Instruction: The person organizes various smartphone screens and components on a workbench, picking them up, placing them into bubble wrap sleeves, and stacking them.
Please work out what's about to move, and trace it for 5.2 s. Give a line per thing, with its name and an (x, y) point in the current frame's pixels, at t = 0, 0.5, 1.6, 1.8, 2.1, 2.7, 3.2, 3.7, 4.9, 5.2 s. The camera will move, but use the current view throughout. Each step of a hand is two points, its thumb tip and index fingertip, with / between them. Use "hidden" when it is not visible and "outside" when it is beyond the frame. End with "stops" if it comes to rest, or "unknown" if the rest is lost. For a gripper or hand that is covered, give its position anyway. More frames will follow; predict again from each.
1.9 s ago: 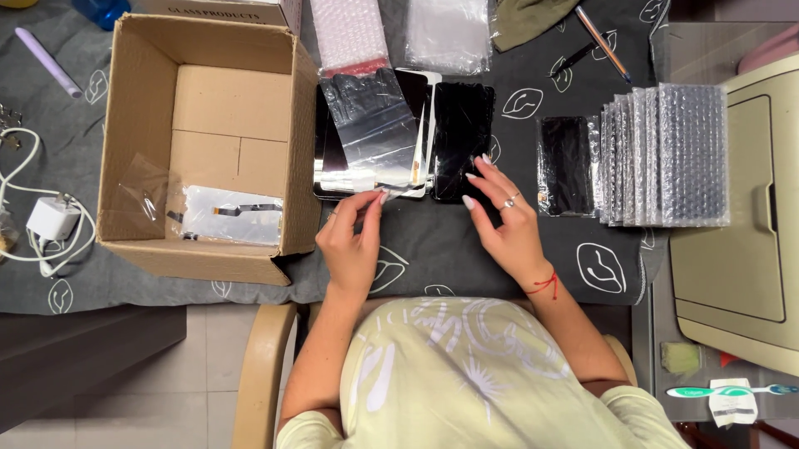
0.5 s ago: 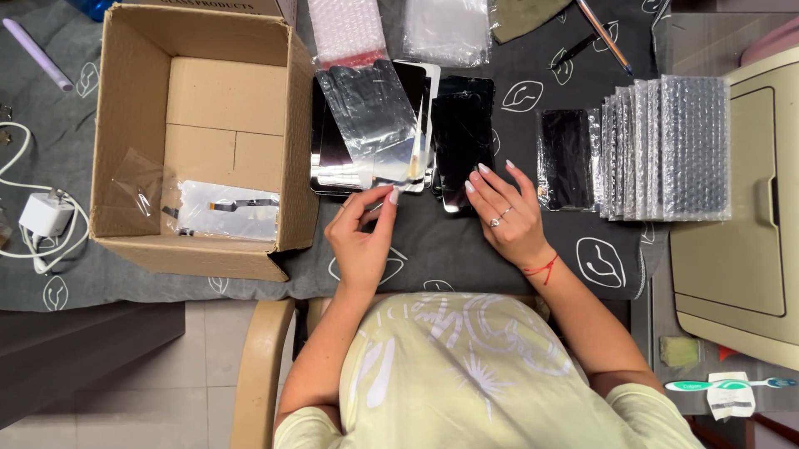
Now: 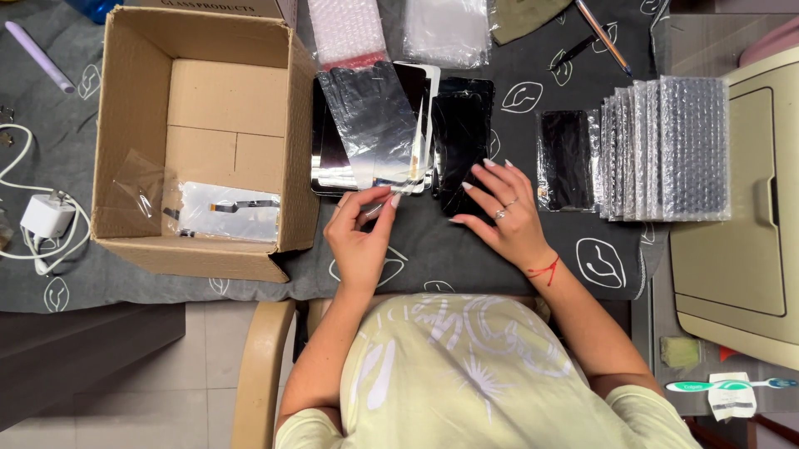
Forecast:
cracked black phone screen: (462, 153) (464, 156) (465, 158) (467, 158) (470, 158) (472, 157) (478, 153) (495, 177) (478, 251) (477, 240)
clear plastic sleeve: (370, 123) (372, 123) (372, 120) (373, 120) (374, 121) (373, 119) (375, 119) (378, 118) (430, 122) (432, 122)
left hand: (395, 198)/(387, 188) (389, 194)/(386, 189) (394, 192)/(385, 178) (395, 193)/(377, 187) (390, 189)/(373, 191) (397, 185)/(390, 181) (396, 189)/(393, 182) (412, 185)/(412, 163) (426, 187)/(434, 162) (439, 188)/(437, 164)
right hand: (454, 212)/(464, 183) (484, 185)/(498, 197) (484, 188)/(491, 201) (488, 190)/(491, 201) (492, 187)/(493, 199) (494, 185)/(493, 197) (507, 184)/(502, 192) (537, 205)/(524, 197) (536, 257)/(500, 224) (531, 247)/(495, 213)

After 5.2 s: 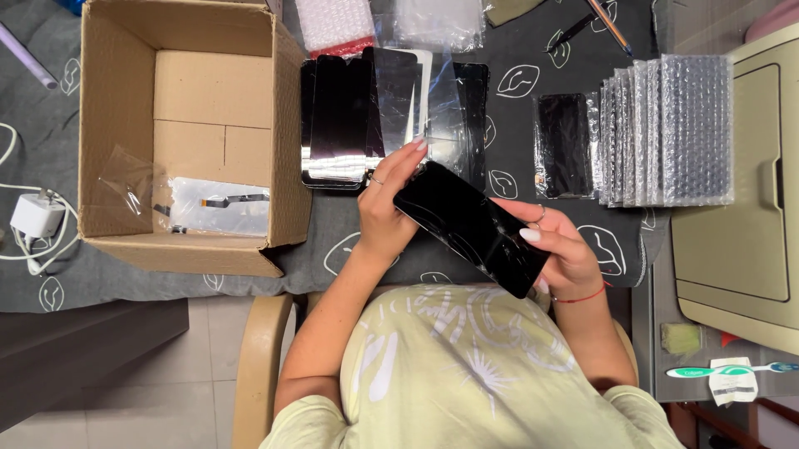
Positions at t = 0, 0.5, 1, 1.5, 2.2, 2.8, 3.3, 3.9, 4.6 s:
cracked black phone screen: (472, 228) (487, 217) (544, 201) (541, 202) (545, 231) (518, 233) (499, 220) (523, 253) (534, 180)
clear plastic sleeve: (422, 106) (411, 107) (418, 106) (432, 120) (455, 130) (405, 117) (436, 131) (486, 213) (513, 190)
left hand: (431, 175)/(428, 150) (415, 179)/(432, 156) (419, 157)/(429, 131) (437, 185)/(453, 161) (449, 205)/(469, 177) (446, 202)/(469, 177) (464, 217)/(497, 200) (509, 284)/(518, 254) (499, 211)/(496, 194)
right hand: (527, 234)/(490, 200) (537, 228)/(508, 190) (576, 243)/(551, 181) (548, 210)/(553, 178) (555, 242)/(580, 227) (526, 254)/(537, 248) (502, 236)/(512, 229) (512, 254)/(530, 252) (554, 178)/(561, 149)

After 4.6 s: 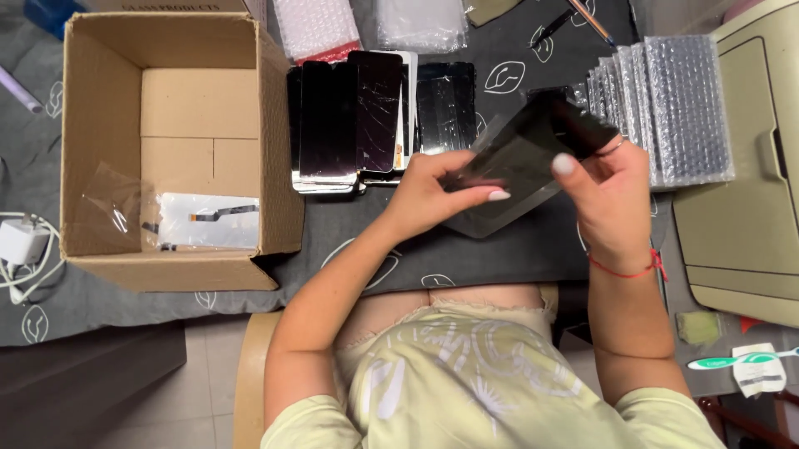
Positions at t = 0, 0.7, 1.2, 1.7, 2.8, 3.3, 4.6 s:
cracked black phone screen: (531, 160) (508, 169) (489, 187) (475, 204) (496, 185) (486, 186) (482, 193)
clear plastic sleeve: (509, 172) (488, 177) (490, 178) (483, 182) (515, 152) (514, 156) (480, 190)
left hand: (497, 196)/(493, 178) (490, 189)/(486, 178) (488, 193)/(487, 175) (487, 194)/(490, 174) (488, 187)/(487, 182) (477, 165)/(481, 160) (477, 193)/(445, 164)
right hand: (552, 155)/(556, 125) (519, 162)/(530, 152) (517, 163)/(523, 148) (520, 152)/(520, 155) (575, 110)/(616, 76) (531, 167)/(562, 125) (512, 199)/(513, 184)

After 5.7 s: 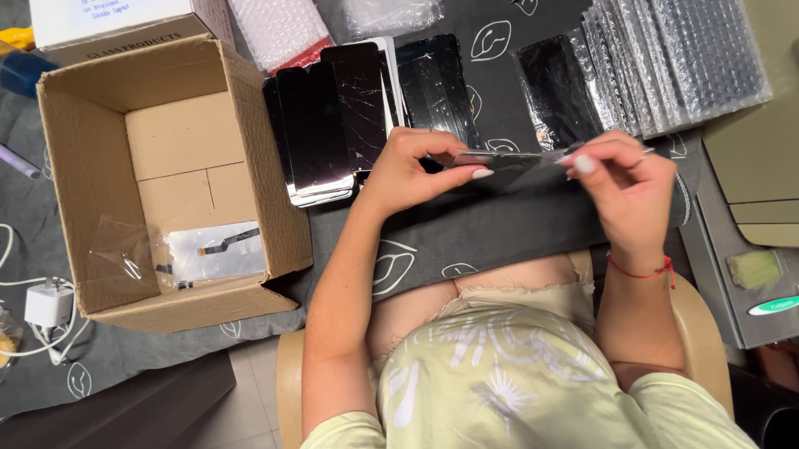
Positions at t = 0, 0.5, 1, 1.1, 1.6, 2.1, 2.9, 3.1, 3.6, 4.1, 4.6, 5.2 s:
cracked black phone screen: (502, 167) (502, 168) (505, 169) (506, 169) (504, 172) (512, 173) (553, 127) (598, 62) (577, 91) (574, 83) stops
clear plastic sleeve: (512, 168) (510, 169) (510, 170) (511, 170) (509, 173) (521, 173) (552, 135) (593, 74) (571, 93) (570, 84) stops
left hand: (483, 173)/(468, 169) (480, 173)/(472, 167) (481, 173)/(467, 170) (478, 173)/(463, 170) (480, 178)/(462, 175) (484, 178)/(461, 178) (477, 165)/(477, 106) (443, 147)/(445, 83) (455, 155)/(458, 96) (467, 160)/(473, 112) (551, 196)/(551, 166) (579, 126)/(590, 110)
right hand: (577, 154)/(570, 162) (554, 158)/(555, 154) (559, 164)/(562, 159) (562, 164)/(563, 156) (559, 172)/(552, 161) (588, 140)/(590, 140) (589, 101)/(614, 85) (662, 58)/(699, 58) (602, 127)/(622, 126) (586, 139)/(620, 124) (597, 141)/(606, 125) (603, 140)/(607, 130)

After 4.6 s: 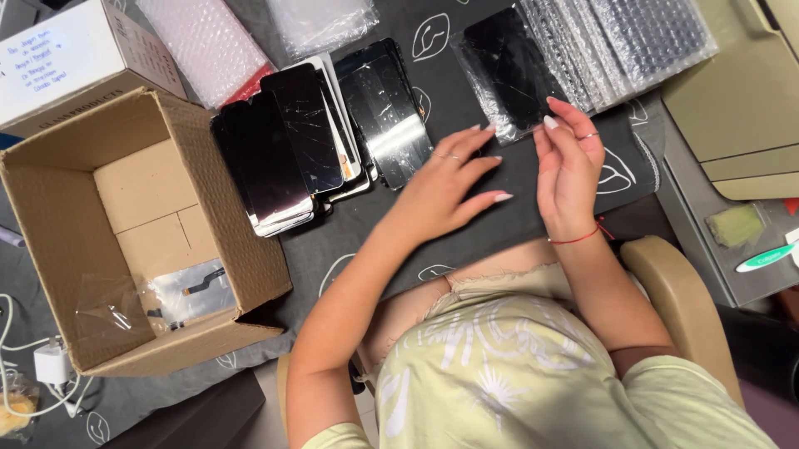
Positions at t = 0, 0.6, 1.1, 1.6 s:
left hand: (501, 191)/(496, 160) (527, 111)/(535, 93) (546, 108)/(543, 103) (548, 118)/(543, 119)
right hand: (547, 123)/(554, 106) (553, 122)/(556, 111) (562, 126)/(563, 99) (550, 155)/(560, 131)

